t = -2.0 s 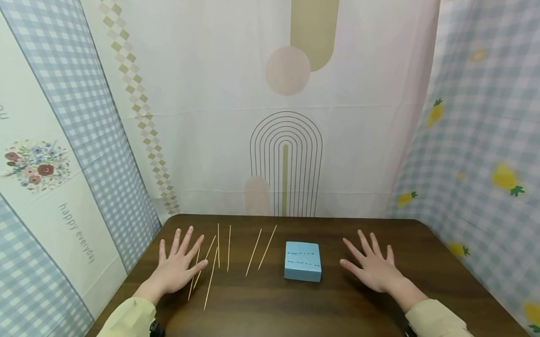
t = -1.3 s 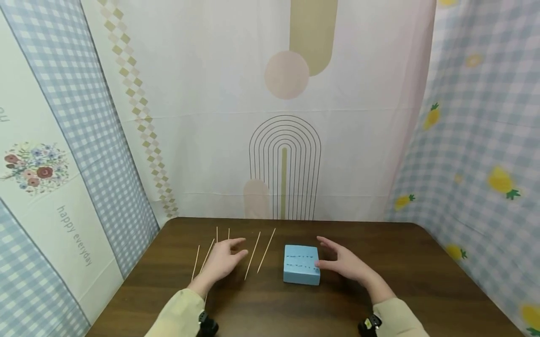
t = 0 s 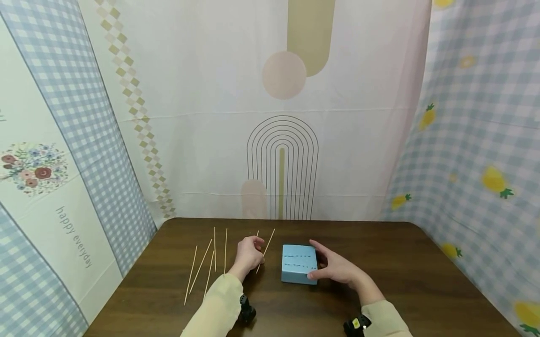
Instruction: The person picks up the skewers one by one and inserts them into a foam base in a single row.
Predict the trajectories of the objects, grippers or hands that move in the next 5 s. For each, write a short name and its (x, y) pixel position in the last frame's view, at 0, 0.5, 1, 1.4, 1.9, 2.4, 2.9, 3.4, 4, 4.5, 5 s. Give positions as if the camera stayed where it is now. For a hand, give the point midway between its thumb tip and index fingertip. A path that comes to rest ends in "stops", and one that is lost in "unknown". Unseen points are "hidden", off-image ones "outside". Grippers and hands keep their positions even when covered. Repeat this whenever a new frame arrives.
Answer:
wooden skewer: (265, 251) (267, 251) (270, 247) (272, 237) (278, 234) (288, 228) (298, 230) (300, 231) (309, 238) (312, 241) (314, 242)
left hand: (265, 252) (265, 251) (269, 247) (273, 241) (284, 238) (293, 235) (305, 238) (308, 238) (314, 243) (317, 244) (318, 245)

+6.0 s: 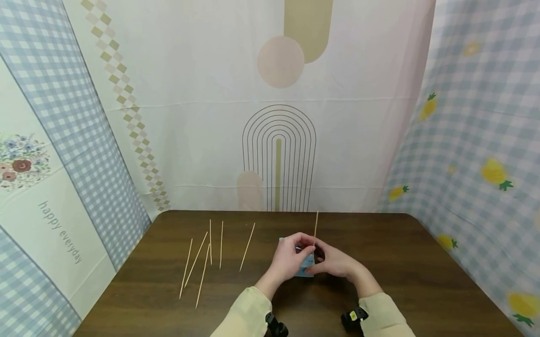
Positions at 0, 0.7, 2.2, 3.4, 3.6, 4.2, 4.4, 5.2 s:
left hand: (316, 245) (318, 247) (316, 250) (282, 241) (268, 239) (250, 241) stops

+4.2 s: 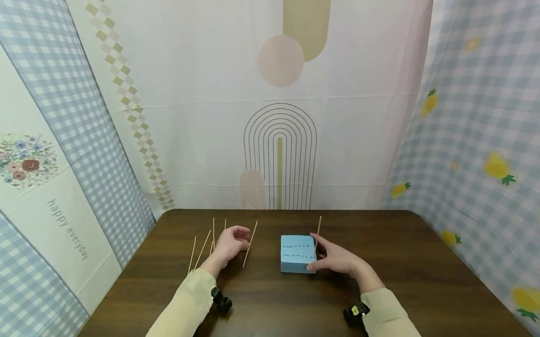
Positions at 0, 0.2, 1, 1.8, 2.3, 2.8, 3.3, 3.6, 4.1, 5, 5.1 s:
wooden skewer: (250, 244) (249, 244) (250, 244) (251, 245) (252, 244) (255, 238) (261, 230) (262, 229) (262, 225) (276, 218) (282, 222)
left hand: (251, 239) (251, 240) (252, 242) (252, 243) (254, 242) (256, 239) (264, 231) (265, 228) (266, 224) (283, 222) (286, 224)

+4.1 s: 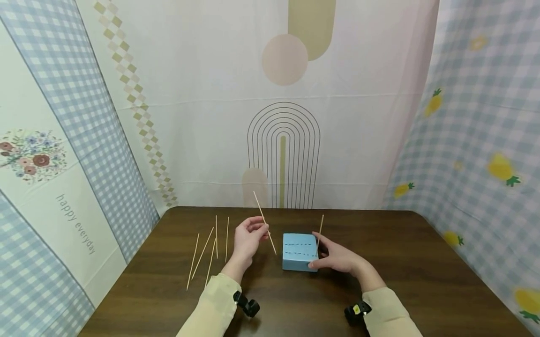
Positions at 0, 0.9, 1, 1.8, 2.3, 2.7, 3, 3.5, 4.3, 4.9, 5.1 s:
wooden skewer: (265, 223) (279, 216) (285, 220) (301, 228) (305, 229) (307, 229) (309, 230) (311, 230) (313, 235) stops
left hand: (268, 222) (285, 220) (289, 222) (304, 229) (309, 233) (311, 234) (311, 235) (312, 237) (313, 242) stops

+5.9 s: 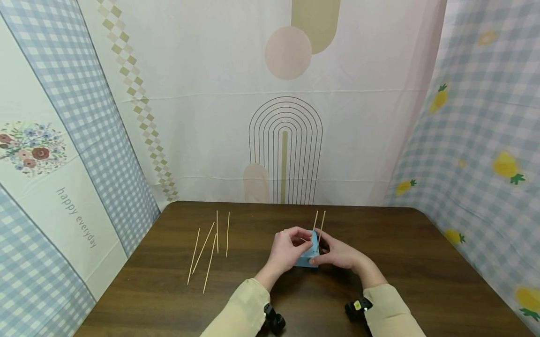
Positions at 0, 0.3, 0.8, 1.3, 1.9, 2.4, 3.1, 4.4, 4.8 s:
left hand: (314, 239) (314, 239) (309, 238) (280, 240) (216, 235) (197, 241) (198, 246) stops

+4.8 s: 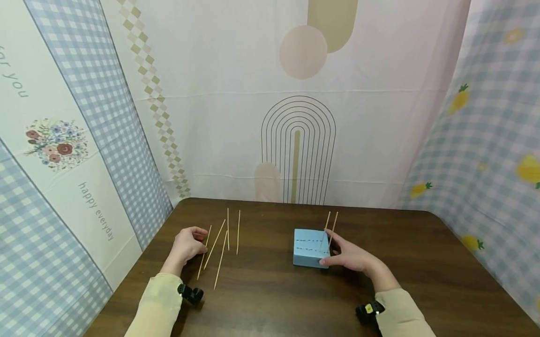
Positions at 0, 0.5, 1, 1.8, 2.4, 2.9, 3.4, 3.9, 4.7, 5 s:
wooden skewer: (204, 252) (204, 252) (204, 251) (200, 241) (206, 225) (209, 216) (225, 212) (237, 213) (260, 215) (266, 216)
left hand: (208, 243) (208, 243) (207, 242) (204, 232) (209, 218) (214, 213) (229, 212) (244, 214) (266, 217) (271, 216)

